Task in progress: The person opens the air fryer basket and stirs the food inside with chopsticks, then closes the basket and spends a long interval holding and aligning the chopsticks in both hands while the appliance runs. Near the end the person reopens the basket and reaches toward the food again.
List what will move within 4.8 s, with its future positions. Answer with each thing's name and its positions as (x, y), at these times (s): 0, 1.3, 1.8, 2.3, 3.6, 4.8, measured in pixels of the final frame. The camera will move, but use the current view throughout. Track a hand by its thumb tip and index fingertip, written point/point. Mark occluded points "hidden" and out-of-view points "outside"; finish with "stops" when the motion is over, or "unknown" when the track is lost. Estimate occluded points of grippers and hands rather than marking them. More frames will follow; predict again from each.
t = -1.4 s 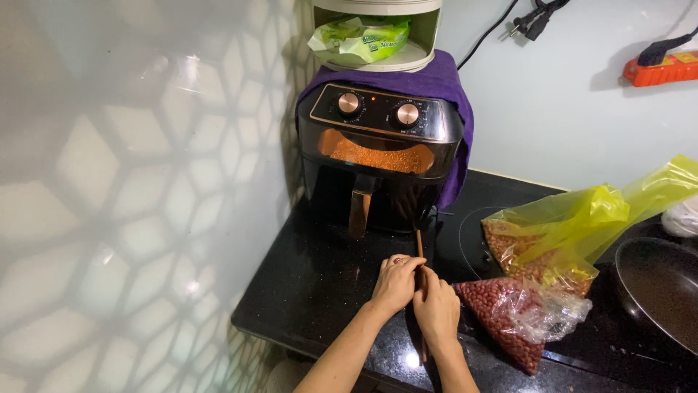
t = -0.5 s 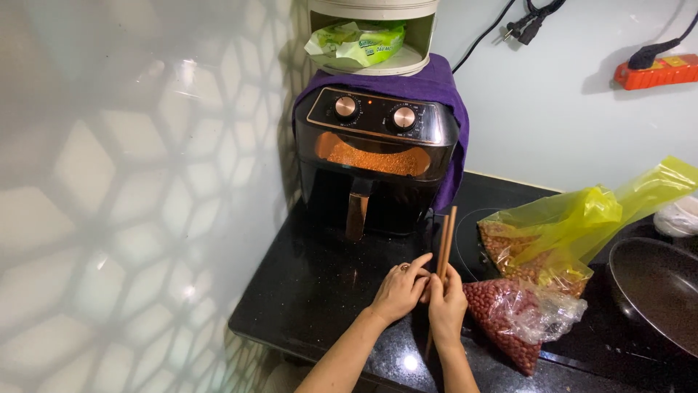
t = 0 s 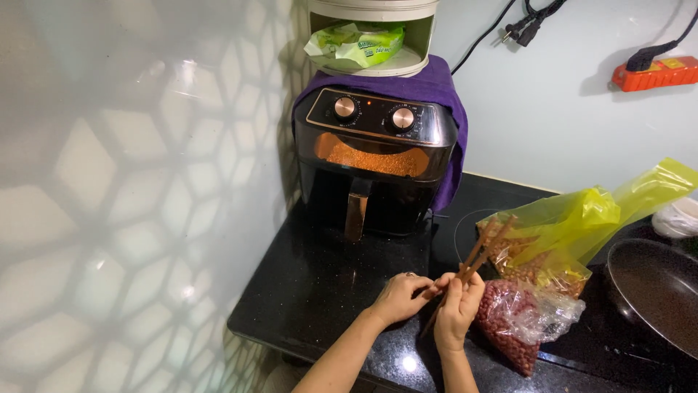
pair of brown wooden chopsticks: (466, 270) (437, 272) (443, 269) (442, 271) (439, 267) (436, 265)
left hand: (436, 292)/(435, 290) (425, 288)/(420, 287) (427, 288)/(424, 291) (428, 288)/(424, 291) (424, 283)/(420, 294) (423, 285)/(422, 289)
right hand: (456, 279)/(462, 268) (424, 279)/(427, 271) (424, 279)/(426, 272) (424, 280)/(424, 275) stops

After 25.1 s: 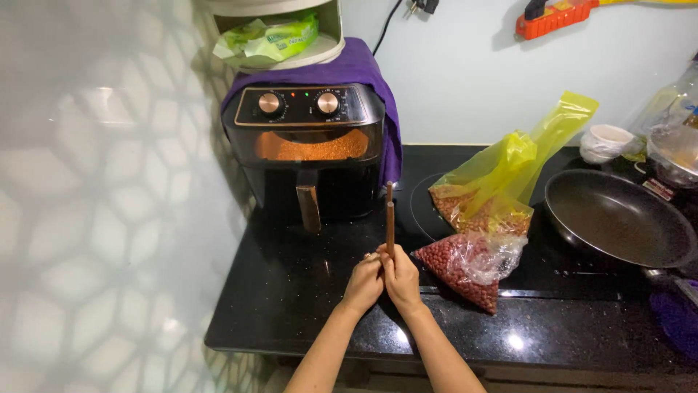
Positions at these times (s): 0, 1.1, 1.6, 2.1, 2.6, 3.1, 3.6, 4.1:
left hand: (388, 265)/(390, 260) (384, 264)/(385, 251) (383, 262)/(381, 255) (385, 260)/(381, 253) stops

